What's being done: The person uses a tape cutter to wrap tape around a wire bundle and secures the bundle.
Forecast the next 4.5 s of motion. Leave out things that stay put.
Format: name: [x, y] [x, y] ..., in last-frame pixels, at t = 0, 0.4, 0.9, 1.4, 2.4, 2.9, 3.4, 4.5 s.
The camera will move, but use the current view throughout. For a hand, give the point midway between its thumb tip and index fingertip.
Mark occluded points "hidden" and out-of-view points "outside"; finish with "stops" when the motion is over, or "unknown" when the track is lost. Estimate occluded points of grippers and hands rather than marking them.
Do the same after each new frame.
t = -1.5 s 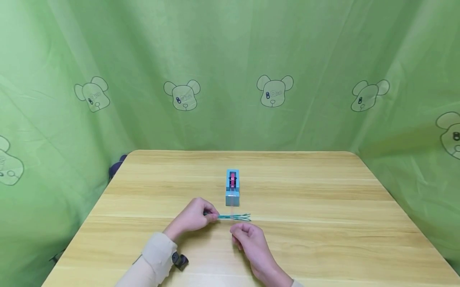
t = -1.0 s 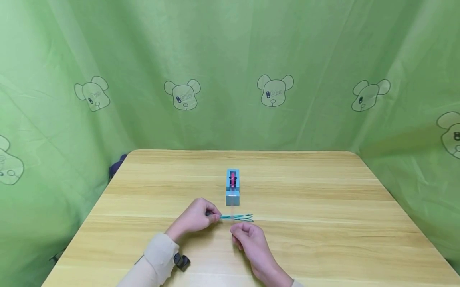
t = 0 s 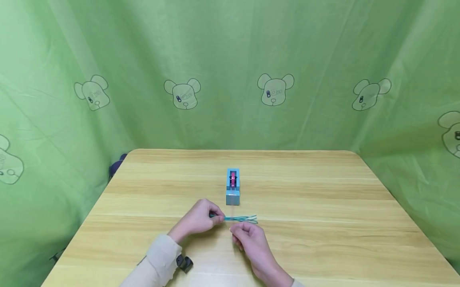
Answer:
left hand: [235, 219] [236, 219] [237, 221] [238, 222] [240, 224] stops

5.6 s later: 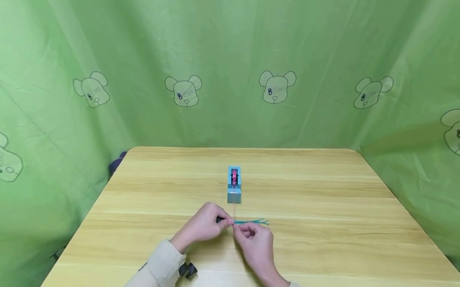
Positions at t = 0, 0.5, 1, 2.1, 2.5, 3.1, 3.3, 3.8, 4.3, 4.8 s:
right hand: [245, 228] [246, 231] [249, 227] [255, 196] [255, 193] [252, 201] [251, 206] [248, 218] stops

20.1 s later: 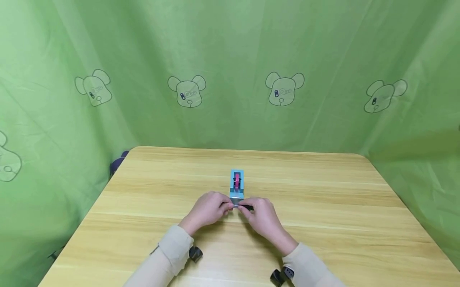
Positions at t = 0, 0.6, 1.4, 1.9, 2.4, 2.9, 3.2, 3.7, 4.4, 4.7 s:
left hand: [243, 207] [244, 205] [243, 204] [244, 204] [245, 203] [243, 200] [241, 192] [244, 190] [245, 194] [244, 194]

